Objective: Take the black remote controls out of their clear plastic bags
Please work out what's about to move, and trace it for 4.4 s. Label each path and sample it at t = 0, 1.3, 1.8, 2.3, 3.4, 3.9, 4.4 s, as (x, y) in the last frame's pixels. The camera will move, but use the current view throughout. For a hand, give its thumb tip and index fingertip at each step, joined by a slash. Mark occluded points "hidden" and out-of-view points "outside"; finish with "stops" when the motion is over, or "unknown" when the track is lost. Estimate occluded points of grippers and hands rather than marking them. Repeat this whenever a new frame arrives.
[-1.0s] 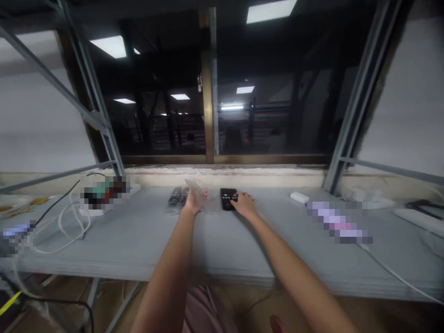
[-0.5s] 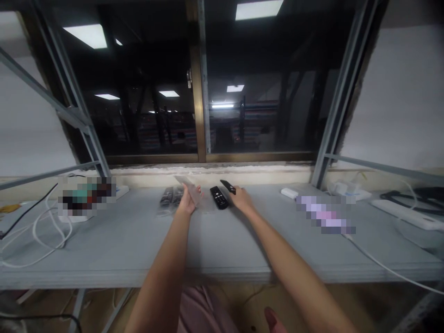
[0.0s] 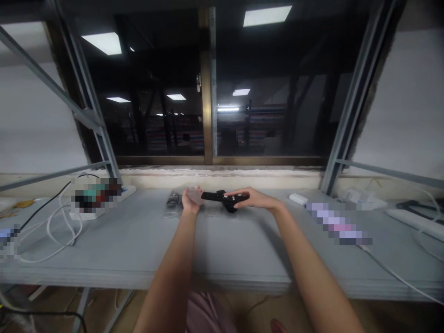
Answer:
black remote control: (223, 197) (205, 202) (211, 196) (211, 195) hidden (191, 200) (187, 198)
clear plastic bag: (196, 196) (198, 183) (208, 186) (211, 194) hidden (190, 204) (186, 201)
left hand: (189, 188)/(194, 186) (206, 183)/(216, 185) (217, 187)/(226, 190) (221, 188)/(228, 191) unknown
right hand: (233, 207)/(224, 195) (214, 217)/(212, 193) (223, 207)/(221, 199) (227, 205)/(227, 201) (211, 223)/(209, 210) (215, 221)/(209, 215) (219, 215)/(216, 217)

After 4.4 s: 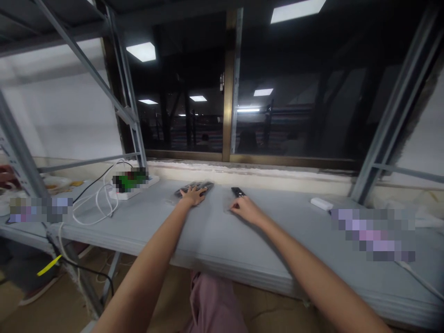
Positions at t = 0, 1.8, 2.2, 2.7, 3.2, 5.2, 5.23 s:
black remote control: (204, 190) (195, 190) stops
black remote control: (239, 194) (239, 195) (236, 176) (240, 192) (217, 192) (204, 188) (204, 189)
clear plastic bag: (203, 192) (194, 192) stops
clear plastic bag: (228, 200) (208, 186) (212, 192) (207, 187) (202, 180) (203, 190) (204, 191)
left hand: (205, 196)/(206, 189) (209, 178)/(213, 180) (205, 180)/(209, 180) (203, 181)/(207, 179) (206, 177)/(212, 176) (212, 182)/(210, 176) (213, 182)/(212, 176)
right hand: (233, 210)/(230, 211) (242, 199)/(241, 197) (241, 181)/(238, 174) (249, 191)/(244, 192) (219, 204)/(221, 188) unknown

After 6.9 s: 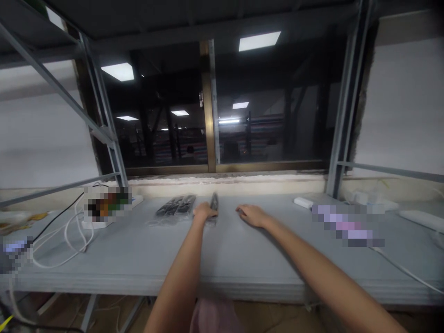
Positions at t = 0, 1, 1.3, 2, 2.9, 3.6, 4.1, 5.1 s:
black remote control: (214, 204) (199, 192) (207, 192) (219, 193) (218, 199) (234, 193) (246, 188) (231, 210)
clear plastic bag: (213, 208) (205, 192) (210, 192) (220, 192) (208, 197) (211, 211) (213, 221) (215, 217)
left hand: (217, 216)/(212, 211) (214, 192)/(214, 191) (217, 191)/(220, 193) (224, 193)/(228, 196) (207, 196)/(212, 191) unknown
right hand: (241, 214)/(237, 211) (233, 198)/(228, 195) (228, 202)/(224, 199) (231, 202)/(222, 198) (234, 209)/(224, 209) unknown

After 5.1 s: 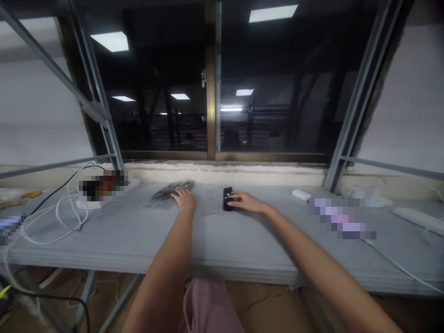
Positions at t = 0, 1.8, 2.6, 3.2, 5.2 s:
black remote control: (183, 191) (199, 175) (212, 180) (215, 183) (242, 189)
clear plastic bag: (182, 192) (202, 176) (213, 181) (212, 182) hidden
left hand: (189, 193)/(187, 188) (202, 173)/(201, 179) (215, 178)/(216, 182) (209, 181)/(214, 183) unknown
right hand: (228, 204)/(227, 198) (226, 194)/(222, 184) (227, 190)/(227, 191) (230, 188)/(223, 186) (244, 184)/(242, 182)

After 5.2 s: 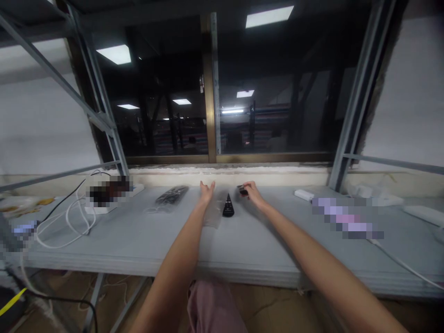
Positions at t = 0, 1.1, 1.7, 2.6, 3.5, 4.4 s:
black remote control: (243, 191) (235, 199) (232, 201) (237, 203) stops
right hand: (245, 186)/(243, 184) (232, 201)/(229, 193) (226, 207)/(222, 201) stops

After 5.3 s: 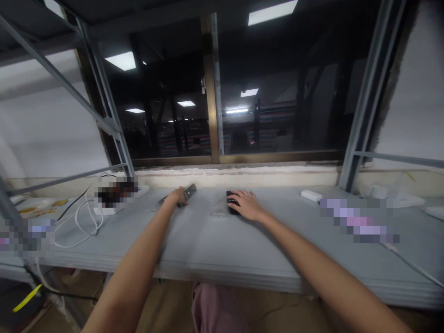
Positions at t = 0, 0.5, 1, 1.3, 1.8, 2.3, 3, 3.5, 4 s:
black remote control: (187, 193) (203, 179) (219, 183) (222, 184) (223, 184) (226, 181) (225, 183) (222, 184) (252, 176)
clear plastic bag: (187, 195) (203, 184) (219, 184) (221, 185) (223, 185) (223, 182) (219, 181) (209, 184) hidden
left hand: (188, 201)/(184, 194) (205, 177)/(206, 178) (217, 180)/(218, 179) (220, 181)/(221, 180) (223, 180)/(225, 179) (220, 178)/(226, 182) (219, 183)/(219, 182) (203, 184)/(202, 182) unknown
right hand: (229, 203)/(228, 198) (230, 193)/(224, 188) (231, 194)/(232, 195) (232, 190)/(227, 188) (237, 189)/(229, 186) (235, 190)/(230, 186) (234, 192)/(227, 188) (235, 188)/(231, 182) (250, 177)/(252, 174)

